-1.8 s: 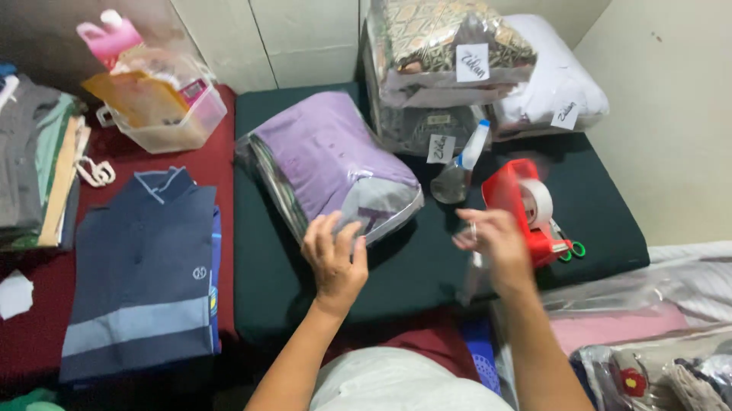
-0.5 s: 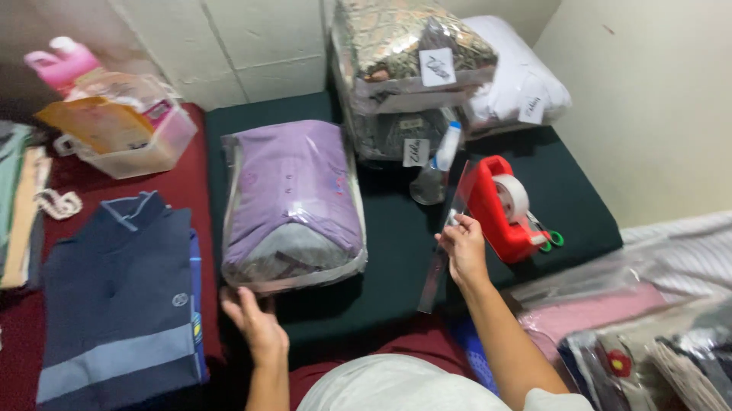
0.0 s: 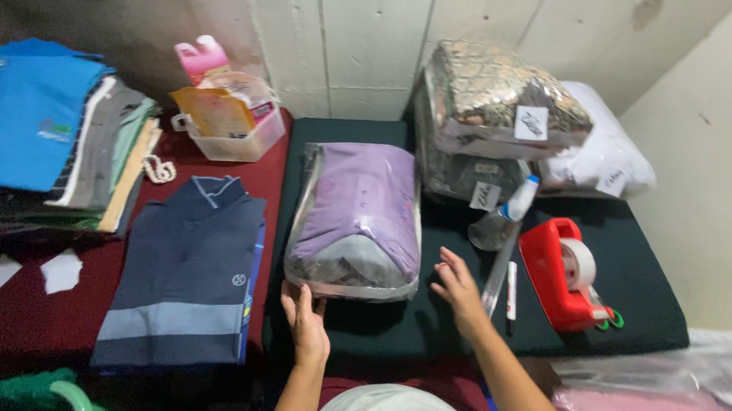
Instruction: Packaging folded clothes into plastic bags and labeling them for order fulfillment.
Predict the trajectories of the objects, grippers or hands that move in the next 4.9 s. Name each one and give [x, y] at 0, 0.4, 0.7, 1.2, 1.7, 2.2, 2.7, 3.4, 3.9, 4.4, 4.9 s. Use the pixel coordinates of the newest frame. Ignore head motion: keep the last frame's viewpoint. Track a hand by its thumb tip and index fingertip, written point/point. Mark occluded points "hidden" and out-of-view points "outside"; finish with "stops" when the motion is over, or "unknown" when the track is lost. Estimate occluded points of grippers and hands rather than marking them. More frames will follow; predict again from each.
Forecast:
plastic bag of folded clothes with purple shirt: [355, 220] [336, 226] [329, 225] [355, 248] [354, 257] [360, 233] [360, 238] [361, 238] [358, 237] [349, 234] [351, 234]
clear plastic ruler: [499, 272] [499, 272] [499, 272] [499, 272] [499, 272] [499, 272] [499, 272] [499, 272] [520, 250] [504, 316] [369, 338]
left hand: [301, 289]/[288, 276] [275, 281]/[260, 269] [290, 291]/[268, 274] [269, 264]/[258, 247] [295, 229]/[267, 206] [383, 265]/[379, 236] [367, 289]/[350, 257] [357, 342]/[351, 304] [350, 348]/[340, 342] [345, 348]/[334, 349] [343, 350]/[335, 357]
right hand: [446, 267]/[443, 252] [400, 274]/[397, 267] [398, 172]/[406, 156] [441, 258]/[444, 248] [394, 273]/[397, 245] [386, 264]/[387, 234] [442, 265]/[440, 240] [479, 287]/[484, 278] [491, 273]/[506, 258] [492, 325]/[497, 316] [382, 332]/[373, 326]

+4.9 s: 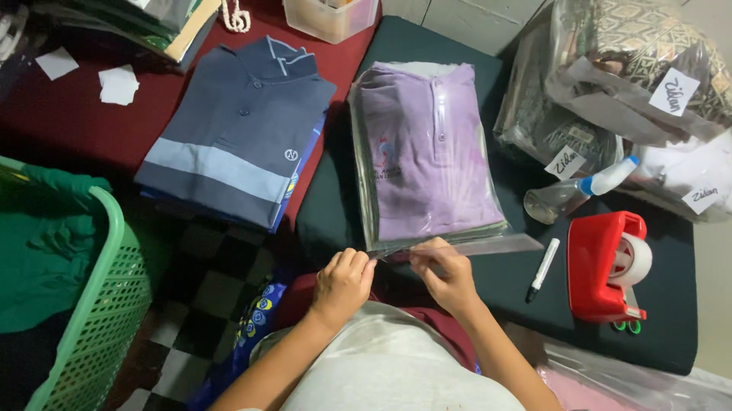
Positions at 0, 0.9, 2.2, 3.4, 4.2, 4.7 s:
plastic bag of folded clothes with purple shirt: [426, 156] [427, 154] [428, 151] [440, 150] [443, 154] [434, 155]
clear plastic ruler: [463, 248] [437, 234] [433, 200] [433, 217] [425, 207] [416, 212]
left hand: [375, 263]/[364, 267] [384, 258]/[374, 263] [385, 256]/[385, 251] [402, 242]/[403, 239] [399, 256]/[400, 241] [398, 257]/[397, 246]
right hand: [419, 261]/[414, 252] [396, 249]/[391, 239] [396, 255]/[397, 249] [406, 254]/[414, 253] [411, 259]/[420, 258] [546, 280]/[551, 280]

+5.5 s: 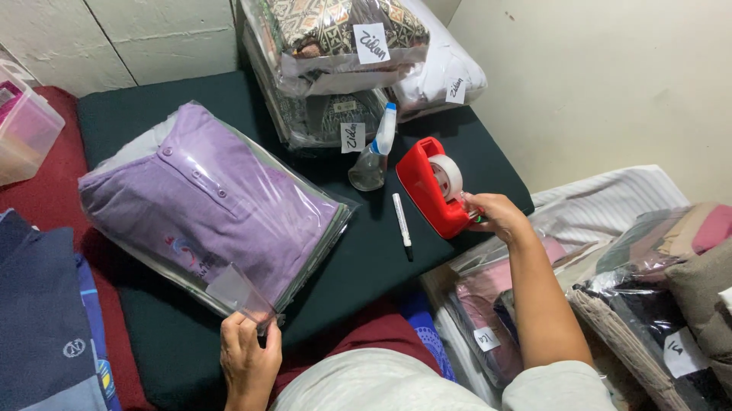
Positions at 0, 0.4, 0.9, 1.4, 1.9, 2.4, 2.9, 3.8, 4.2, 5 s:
clear plastic ruler: [239, 293] [239, 293] [226, 294] [244, 272] [241, 262] [231, 263] [229, 259] [237, 272] [248, 276] [237, 273]
left hand: [273, 321]/[261, 314] [272, 321]/[260, 314] [270, 320]/[255, 313] [268, 310]/[254, 303] [264, 309]/[250, 302] [260, 312]/[245, 302] [260, 309]/[240, 298] [253, 298]/[245, 301] stops
right hand: [470, 194]/[466, 206] [481, 206]/[470, 198] [479, 218]/[472, 214] [473, 207]/[475, 216] [367, 273]/[357, 265] [271, 320]/[273, 311] [268, 303]/[273, 302] [268, 299]/[279, 295] [268, 298]/[293, 287] [282, 286]/[306, 282]

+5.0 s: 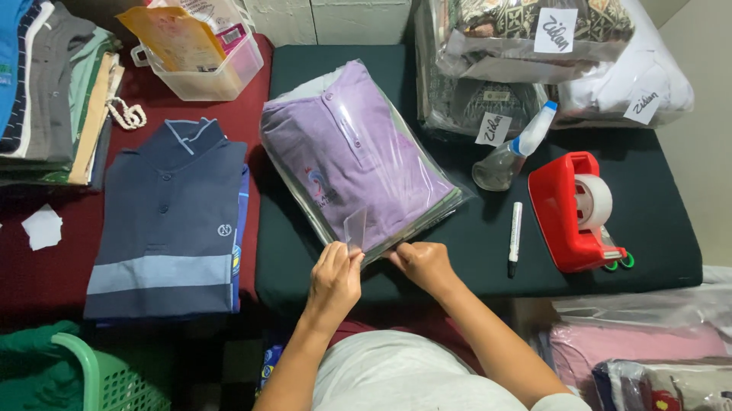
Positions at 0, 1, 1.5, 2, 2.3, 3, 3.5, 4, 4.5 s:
clear plastic ruler: [355, 229] [291, 215] [258, 275] [420, 231] [439, 174] [457, 184] [454, 175] [449, 172] [455, 181]
left hand: [361, 255]/[354, 253] [341, 248]/[335, 249] [340, 278]/[332, 275] [424, 240]/[424, 227] [449, 222]/[449, 210] [451, 218]/[450, 212] [452, 219]/[447, 211] [451, 220]/[443, 219] [452, 220]/[444, 218]
right hand: [385, 257]/[406, 262] [383, 264]/[391, 263] [434, 208]/[437, 188] [447, 241]/[458, 218] [457, 236]/[460, 234] [454, 238]/[457, 236] [437, 249]/[444, 239] [440, 246]/[449, 237] [456, 239]/[456, 233]

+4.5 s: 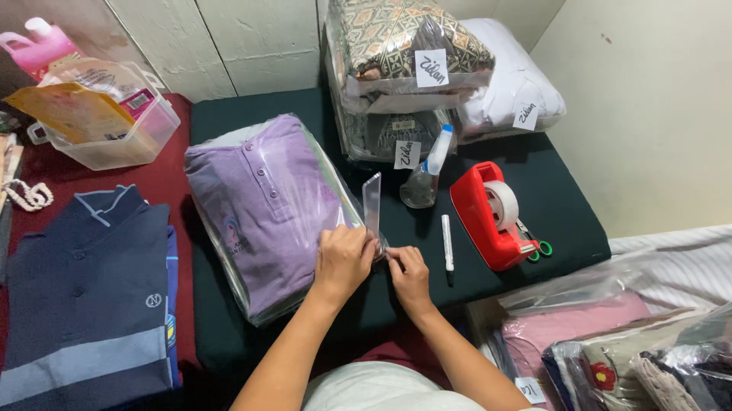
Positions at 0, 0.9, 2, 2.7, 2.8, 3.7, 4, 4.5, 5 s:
clear plastic ruler: [372, 207] [354, 197] [360, 198] [358, 198] [357, 197] [364, 202] [361, 204] [368, 210] [371, 216]
left hand: [377, 242]/[368, 243] [378, 243]/[372, 226] [376, 242]/[371, 232] stops
right hand: [391, 258]/[389, 252] [381, 265]/[384, 249] [522, 238]/[517, 241] [536, 258]/[538, 261] [537, 258]/[538, 261] [426, 270]/[420, 264] [416, 242]/[416, 247] [393, 255]/[395, 257] [395, 256]/[399, 260]

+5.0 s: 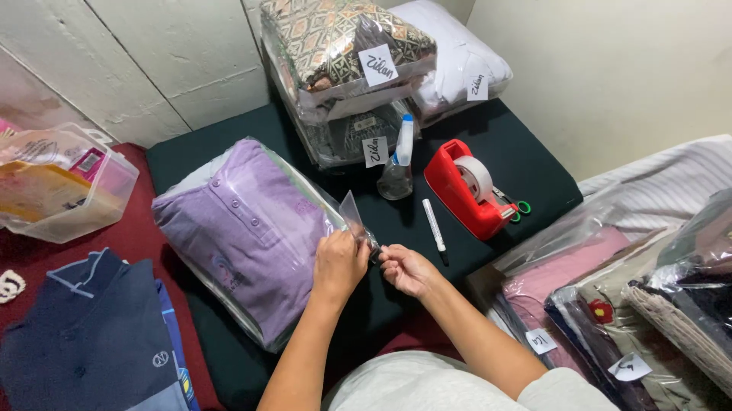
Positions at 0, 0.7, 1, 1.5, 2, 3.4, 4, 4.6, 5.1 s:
plastic bag of folded clothes with purple shirt: [249, 240] [254, 237] [254, 236] [253, 237] [254, 238] [264, 239] [265, 239] [257, 243] [263, 239]
clear plastic ruler: [352, 216] [360, 217] [360, 216] [359, 217] [350, 212] [346, 238] [163, 321] [325, 239] [399, 201]
left hand: [366, 242]/[361, 234] [365, 241]/[361, 237] [364, 242]/[360, 238] [364, 242]/[358, 240] [364, 243]/[361, 233] [350, 234]/[347, 228] [232, 297]/[226, 292] [351, 315]/[342, 299] [230, 226]/[215, 210]
right hand: [386, 247]/[390, 250] [373, 257]/[375, 261] [373, 258]/[375, 262] [369, 256]/[373, 264] [368, 258]/[370, 267] [362, 264]/[367, 271] [368, 257]/[371, 265] [364, 324]/[354, 312] [438, 252]/[439, 229]

